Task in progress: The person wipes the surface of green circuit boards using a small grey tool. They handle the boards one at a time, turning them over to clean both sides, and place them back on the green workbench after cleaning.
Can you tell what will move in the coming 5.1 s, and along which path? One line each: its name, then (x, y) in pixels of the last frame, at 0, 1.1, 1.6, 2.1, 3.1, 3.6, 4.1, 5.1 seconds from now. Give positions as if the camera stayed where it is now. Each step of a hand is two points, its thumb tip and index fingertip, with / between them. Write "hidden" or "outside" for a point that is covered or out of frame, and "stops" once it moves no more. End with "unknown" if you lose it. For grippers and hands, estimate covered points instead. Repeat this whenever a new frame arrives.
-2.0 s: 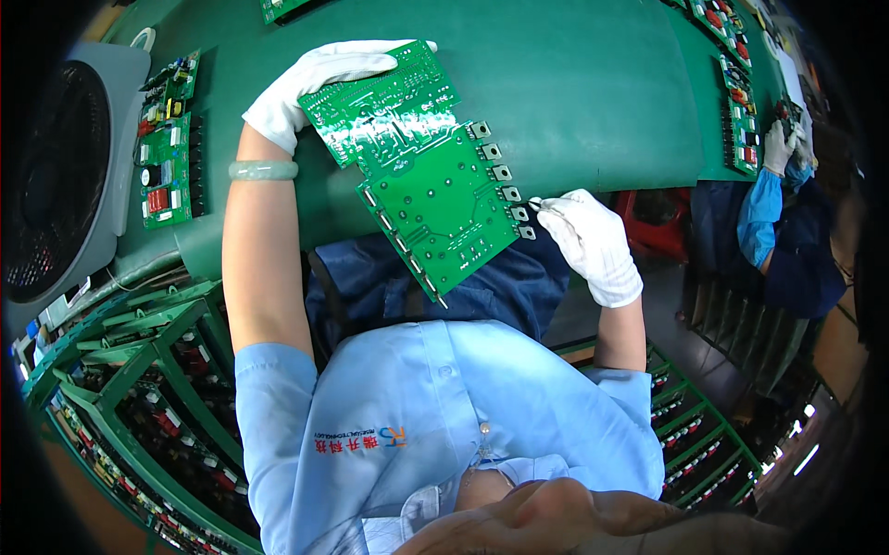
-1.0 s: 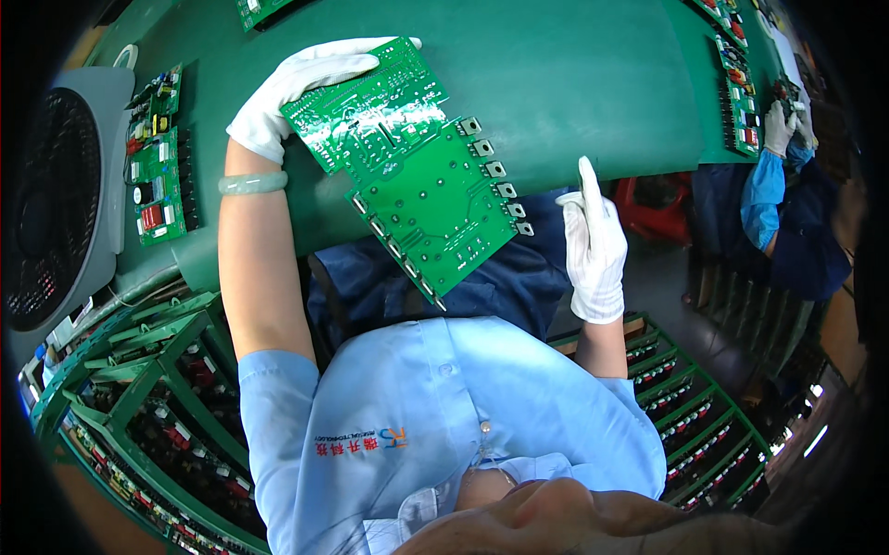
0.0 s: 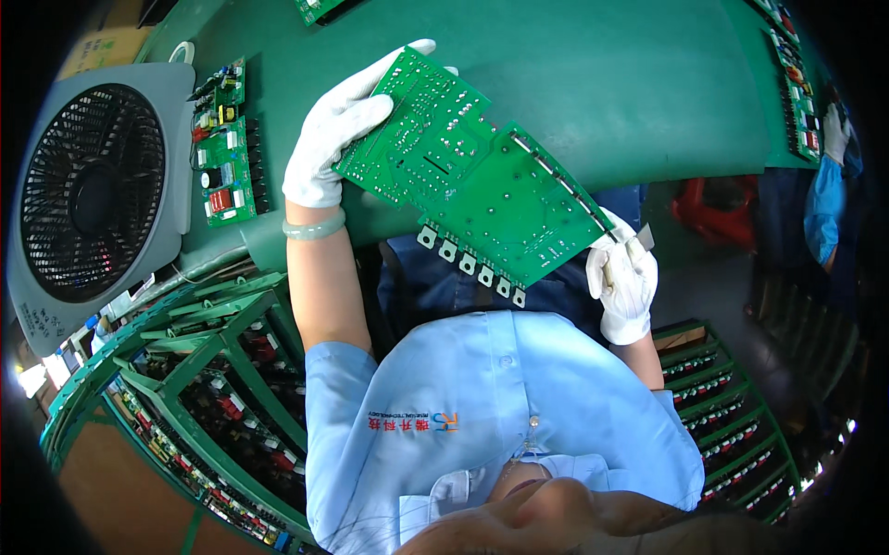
green circuit board with red capacitors: (465, 178) (462, 120) (468, 120) (472, 126) (477, 128) (476, 130) (459, 115) (338, 126)
small grey blade tool: (640, 241) (658, 134) (633, 102) (641, 107) (644, 111) (644, 112) (631, 117) (525, 142)
left hand: (393, 95)/(427, 54) (311, 145)/(290, 120) (345, 137)/(344, 115) (337, 155)/(345, 123) (347, 161)/(353, 127) (347, 165)/(352, 129) (306, 143)/(331, 104) (368, 232)/(356, 165)
right hand: (615, 242)/(595, 215) (628, 128)/(615, 104) (595, 113)/(587, 93) (603, 113)/(596, 95) (611, 117)/(601, 98) (610, 118)/(600, 99) (590, 123)/(581, 112) (522, 151)/(488, 116)

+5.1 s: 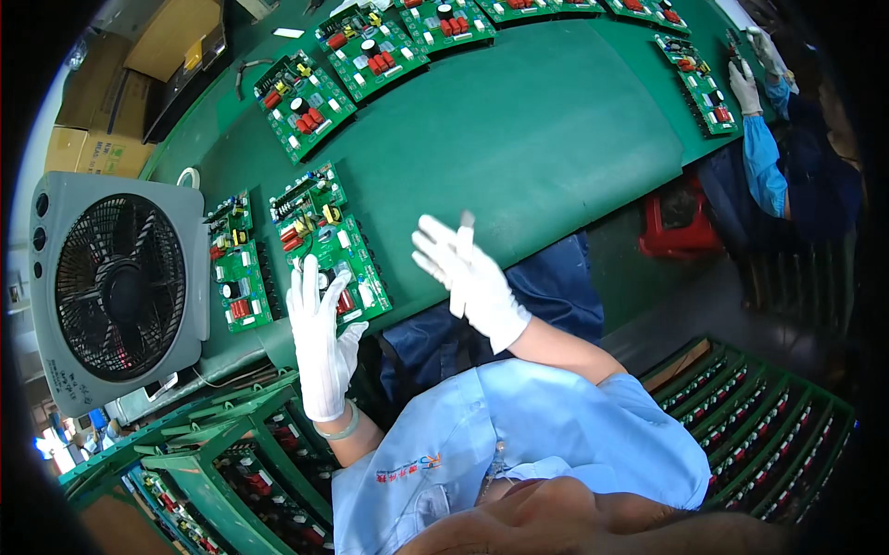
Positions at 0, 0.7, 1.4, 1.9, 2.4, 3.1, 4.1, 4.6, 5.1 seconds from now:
green circuit board with red capacitors: (328, 247) (326, 248) (306, 241) (282, 248) stops
green circuit board with red capacitors: (300, 105) (300, 105) (287, 89) (448, 183) (465, 214) (453, 208) (465, 217) stops
small grey blade tool: (465, 233) (437, 128) (352, 75) (563, 211) (566, 181) (568, 145) (594, 166) (605, 172) (606, 172)
left hand: (363, 327)/(346, 274) (388, 307)/(334, 281) (348, 304)/(304, 273) (346, 291)/(293, 267) (395, 285)/(385, 274) (377, 249)/(384, 215) (390, 265)/(400, 227) (385, 264)/(393, 227) (381, 263)/(389, 227)
right hand: (463, 240)/(436, 220) (408, 146)/(401, 146) (322, 82)/(336, 73) (538, 218)/(533, 213) (491, 343)/(473, 335) (552, 161)/(537, 157) (569, 176)/(558, 167) stops

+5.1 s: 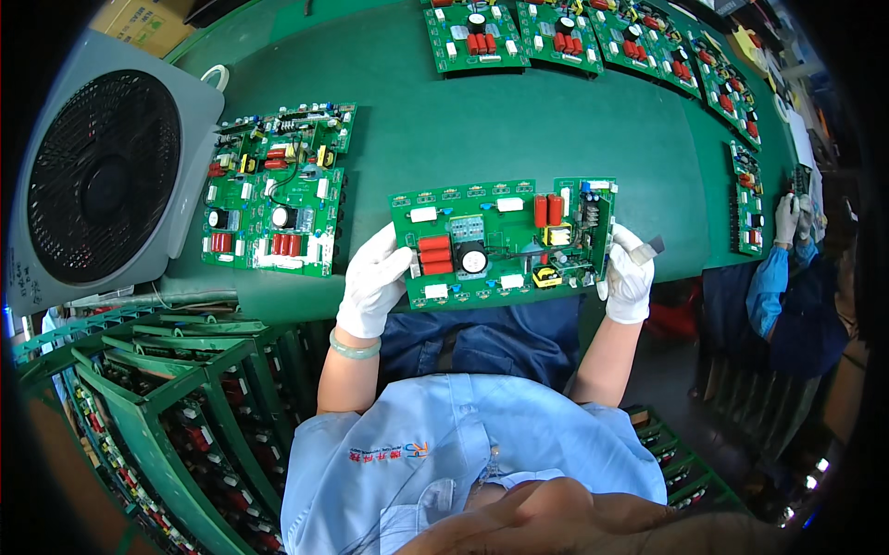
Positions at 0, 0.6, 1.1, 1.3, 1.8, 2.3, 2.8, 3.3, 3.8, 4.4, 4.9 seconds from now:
green circuit board with red capacitors: (504, 243) (502, 231) (501, 228) (502, 230) (502, 234) (502, 235) (501, 231) (493, 229) (495, 230) stops
small grey blade tool: (646, 251) (642, 234) (643, 232) (643, 232) (648, 243) (651, 243) (648, 243) (635, 241) (640, 230) (638, 234) (637, 240)
left hand: (405, 254)/(422, 214) (405, 242)/(422, 198) (406, 243)/(424, 199) (406, 244)/(424, 200) (406, 246)/(418, 201) (401, 241)/(410, 201) (392, 240)/(408, 199) (421, 229)/(417, 201) (416, 228)/(409, 196) (417, 230)/(408, 198) (413, 238)/(408, 199)
right hand: (615, 244)/(601, 222) (611, 229)/(598, 209) (613, 228)/(602, 206) (611, 228)/(601, 205) (615, 235)/(604, 209) (623, 249)/(596, 211) (615, 251)/(595, 210) (606, 249)/(583, 208) (605, 226)/(594, 210) (599, 234)/(594, 224) (597, 240)/(591, 232)

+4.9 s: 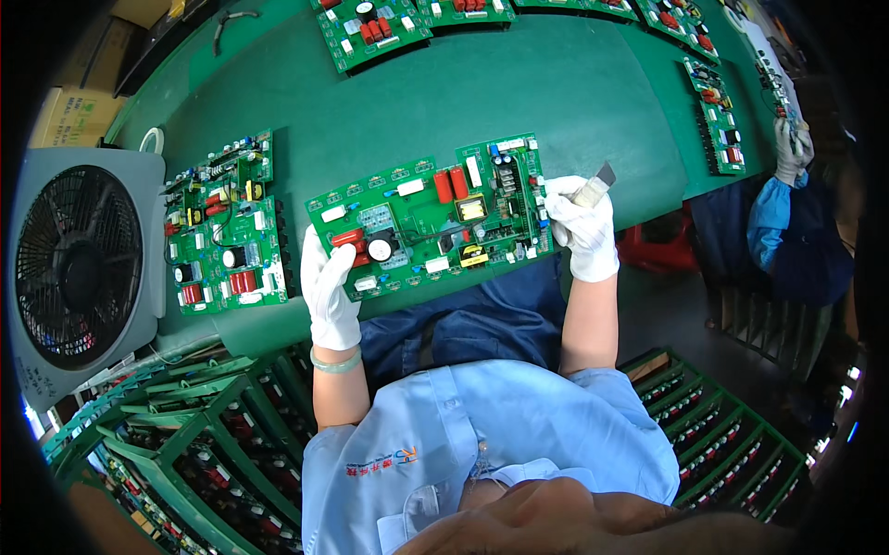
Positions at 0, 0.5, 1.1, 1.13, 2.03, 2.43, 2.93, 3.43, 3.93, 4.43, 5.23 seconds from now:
green circuit board with red capacitors: (432, 222) (430, 222) (432, 219) (432, 218) (438, 226) (440, 223) (440, 212) (446, 214) (441, 213) (457, 229) (426, 250)
small grey blade tool: (594, 187) (594, 189) (594, 187) (595, 187) (597, 203) (596, 201) (572, 188) (569, 185) (553, 183) (575, 221) (565, 287)
left hand: (348, 246)/(339, 208) (348, 250)/(338, 210) (347, 244)/(342, 206) (347, 244)/(342, 206) (334, 240)/(334, 210) (335, 236)/(339, 206) (342, 228)/(326, 207) (341, 250)/(345, 216) (352, 247)/(345, 207) (357, 253)/(356, 214) (343, 241)/(348, 212)
right hand: (549, 198)/(542, 190) (549, 200)/(544, 191) (550, 199)/(543, 188) (550, 199)/(543, 188) (550, 213)/(549, 208) (549, 209)/(547, 204) (545, 196)/(532, 179) (545, 200)/(532, 169) (538, 203)/(528, 180) (549, 230)/(542, 190) (511, 301)/(526, 244)

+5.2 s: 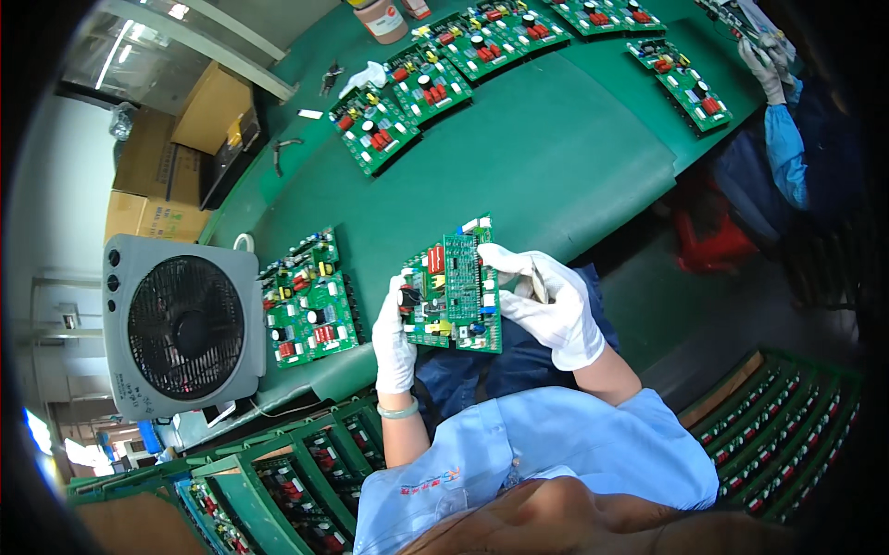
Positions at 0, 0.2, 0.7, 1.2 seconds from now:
small grey blade tool: (538, 283) (510, 282) (524, 295) (547, 275)
left hand: (396, 298)/(399, 278) (390, 300)/(399, 280) (400, 299)/(405, 278) (412, 316)/(400, 281)
right hand: (495, 304)/(491, 257) (465, 300)/(468, 255) (480, 314)/(480, 262) (506, 280)/(506, 241)

